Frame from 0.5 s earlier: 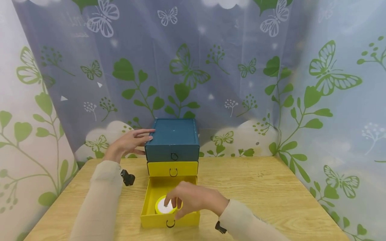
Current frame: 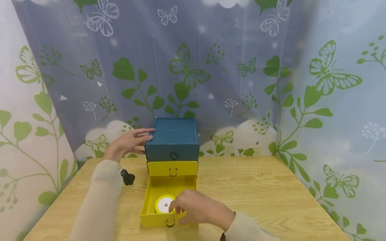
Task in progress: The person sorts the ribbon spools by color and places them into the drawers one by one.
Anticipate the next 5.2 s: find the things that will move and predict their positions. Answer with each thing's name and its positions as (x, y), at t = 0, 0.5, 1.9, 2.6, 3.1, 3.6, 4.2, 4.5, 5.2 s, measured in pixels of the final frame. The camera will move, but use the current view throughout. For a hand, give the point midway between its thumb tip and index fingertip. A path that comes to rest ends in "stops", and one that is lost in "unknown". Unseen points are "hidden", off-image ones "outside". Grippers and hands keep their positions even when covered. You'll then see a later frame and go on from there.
yellow drawer with black loop handle: (171, 208) (171, 208) (172, 206) (172, 200) (172, 196) (172, 193) (172, 190) (172, 189) (172, 187)
yellow ribbon spool: (166, 205) (166, 205) (167, 204) (168, 196) (168, 190) (168, 187) (168, 182) (169, 181) (169, 179)
right hand: (175, 215) (177, 222) (171, 223) (173, 212) (172, 205) (173, 201) (173, 195) (173, 194) (174, 190)

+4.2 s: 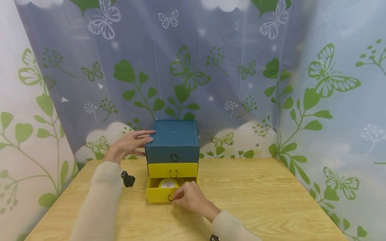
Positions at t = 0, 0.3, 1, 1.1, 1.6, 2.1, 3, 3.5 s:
yellow drawer with black loop handle: (173, 192) (172, 191) (172, 189) (172, 188) (172, 186) stops
right hand: (173, 197) (174, 195) (174, 192) (174, 191) (174, 188) stops

